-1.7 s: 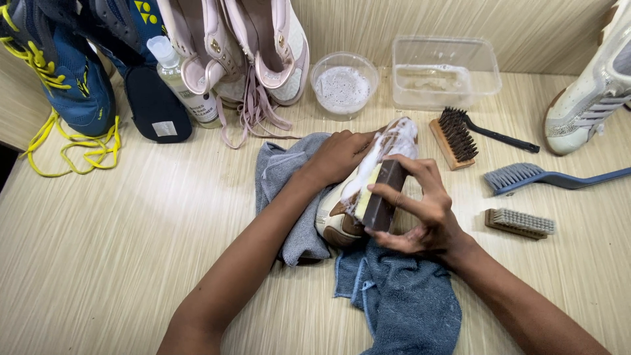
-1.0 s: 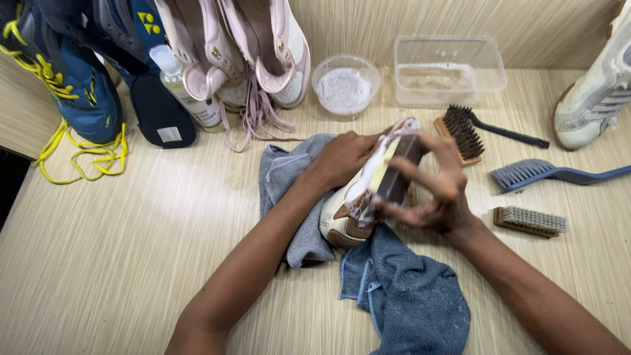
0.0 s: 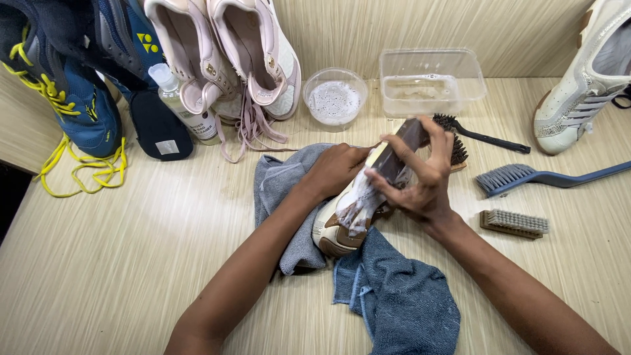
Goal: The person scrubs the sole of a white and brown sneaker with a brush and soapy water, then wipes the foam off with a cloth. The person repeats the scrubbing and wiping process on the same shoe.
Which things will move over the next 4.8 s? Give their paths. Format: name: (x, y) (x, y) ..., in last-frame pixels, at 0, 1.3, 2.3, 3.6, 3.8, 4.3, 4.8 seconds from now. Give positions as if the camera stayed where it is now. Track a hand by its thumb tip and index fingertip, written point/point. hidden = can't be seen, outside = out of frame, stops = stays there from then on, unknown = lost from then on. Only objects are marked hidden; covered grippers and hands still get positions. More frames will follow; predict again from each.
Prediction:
white and brown sneaker: (354, 197) (362, 181) (351, 203) (343, 194) (353, 176) (351, 184) (351, 187)
dark brown brush with pale yellow bristles: (395, 153) (410, 145) stops
dark blue cloth: (401, 294) (387, 305) (388, 134) (369, 178) (348, 204) (393, 215) (425, 250)
left hand: (375, 157)/(367, 168) (361, 138)/(371, 123) (375, 155)/(390, 131) (344, 112)/(382, 136) (340, 115)/(378, 124) (337, 126)/(374, 129) (343, 129)/(391, 142)
right hand: (367, 174)/(382, 134) (376, 303)/(379, 245) (385, 154)/(386, 119) (368, 189)/(356, 154) (356, 240)/(329, 215) (379, 214)/(389, 206) (413, 153)/(434, 155)

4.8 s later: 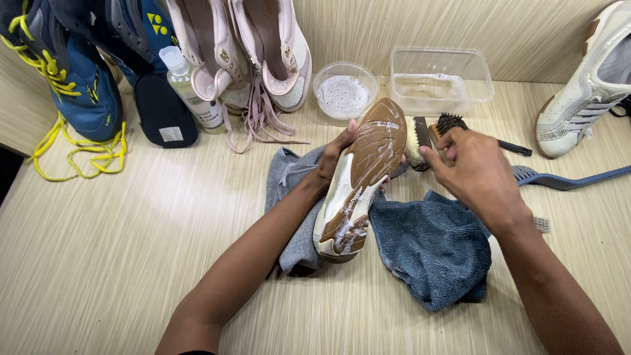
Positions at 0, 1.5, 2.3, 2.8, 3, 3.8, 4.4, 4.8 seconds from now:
white and brown sneaker: (360, 180) (381, 190) (380, 192) (373, 192) (369, 190) (360, 193) (346, 201) (350, 201)
dark brown brush with pale yellow bristles: (419, 143) (428, 75) (447, 56) (441, 39) (433, 44) (410, 90) (378, 163) (394, 136)
left hand: (355, 122)/(401, 138) (392, 148)/(407, 112) (373, 131)/(399, 117) (386, 153)/(393, 104) (374, 140)/(398, 105) (368, 120)/(400, 130) (365, 131)/(378, 143) (365, 125)/(395, 141)
right hand: (421, 149)/(441, 152) (430, 95)/(436, 59) (442, 77)/(456, 42) (428, 57)/(444, 27) (422, 61)/(437, 34) (420, 104)/(409, 70) (369, 195)/(381, 130) (373, 167)/(404, 127)

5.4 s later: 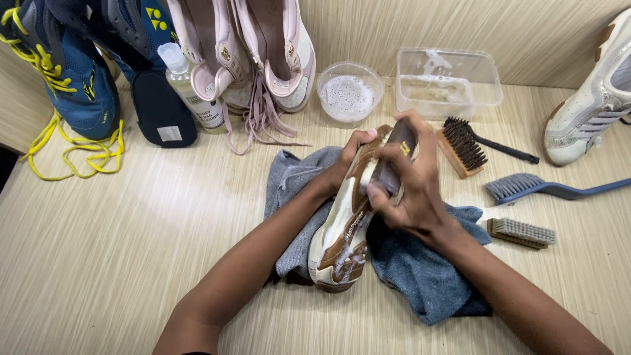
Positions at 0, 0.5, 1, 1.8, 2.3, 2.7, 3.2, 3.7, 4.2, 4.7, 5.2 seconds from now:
white and brown sneaker: (349, 210) (354, 213) (355, 214) (350, 213) (344, 218) (351, 217) (351, 217) (349, 218) stops
dark brown brush with pale yellow bristles: (389, 160) (404, 144) (410, 136) (400, 154) (393, 183) (417, 147) (414, 147) (404, 164) (391, 189) (385, 194) (397, 171)
left hand: (374, 133)/(390, 141) (370, 141)/(388, 153) (378, 138)/(390, 159) (372, 140)/(385, 155) (372, 142)/(391, 153) (375, 145)/(389, 159) (375, 143)/(388, 161) (375, 145)/(387, 162) (376, 134)/(388, 155) stops
right hand: (364, 189)/(374, 156) (386, 158)/(399, 140) (393, 145)/(406, 130) (385, 178)/(403, 152) (378, 211)/(391, 186) (398, 164)/(407, 136) (400, 156)/(413, 145) (392, 172)/(402, 160) (376, 210)/(388, 189) (371, 216)/(379, 195) (379, 188)/(387, 164)

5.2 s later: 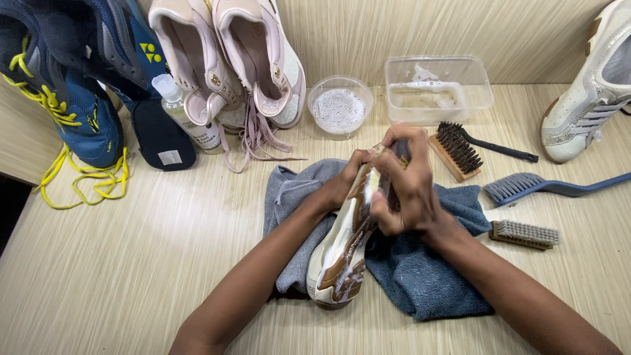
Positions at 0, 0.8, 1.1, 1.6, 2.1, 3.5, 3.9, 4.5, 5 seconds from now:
dark brown brush with pale yellow bristles: (387, 179) (396, 165) (384, 192) (394, 181) (404, 155) (391, 195) (407, 166) (395, 178) (404, 161)
left hand: (369, 147)/(388, 163) (368, 147)/(383, 168) (376, 144)/(390, 167) (376, 154)/(386, 170) (381, 151)/(388, 169) (374, 152)/(389, 160) (383, 155)/(390, 167) stops
right hand: (370, 197)/(377, 173) (378, 184)/(395, 155) (364, 217)/(385, 182) (376, 199)/(391, 162) (385, 164)/(401, 138) (375, 219)/(383, 186) (393, 175)/(408, 154) (379, 194)/(398, 172) (391, 171)/(406, 153)

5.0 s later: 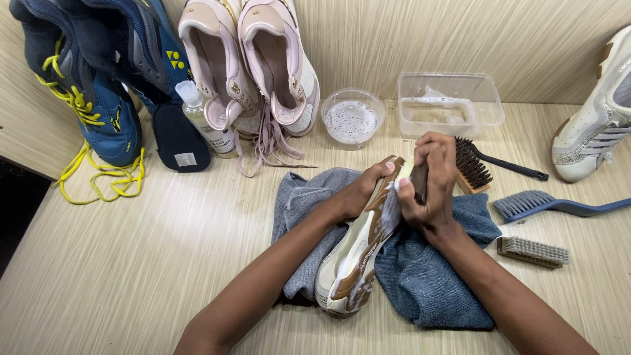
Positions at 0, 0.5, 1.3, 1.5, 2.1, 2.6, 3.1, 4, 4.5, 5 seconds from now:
dark brown brush with pale yellow bristles: (415, 176) (418, 176) (410, 191) (402, 207) (401, 203) (410, 181) (418, 177) (408, 186) (413, 186) (408, 195)
left hand: (390, 169)/(395, 177) (391, 167)/(396, 177) (390, 165)/(398, 174) (382, 167)/(390, 176) (375, 158)/(386, 172) (384, 159)/(392, 170) (386, 161)/(389, 174) stops
right hand: (402, 185)/(417, 168) (403, 181)/(420, 169) (394, 202)/(406, 183) (379, 227)/(393, 203) (382, 219)/(394, 199) (394, 191)/(404, 176) (403, 181)/(414, 165) (387, 195)/(412, 165) (390, 192)/(409, 170) (387, 211)/(404, 179)

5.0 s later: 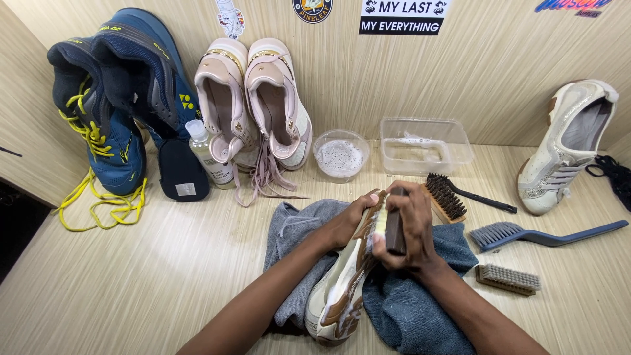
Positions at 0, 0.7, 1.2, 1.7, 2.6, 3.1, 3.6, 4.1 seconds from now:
dark brown brush with pale yellow bristles: (390, 224) (393, 213) (396, 206) (390, 222) (395, 206) (392, 222) (388, 232) (399, 203)
right hand: (373, 238)/(387, 209) (378, 224)/(392, 203) (381, 212)/(395, 193) (374, 239)/(386, 210) (380, 209)/(396, 192) (375, 236)/(388, 212) (367, 252)/(380, 227) (383, 207)/(398, 194)

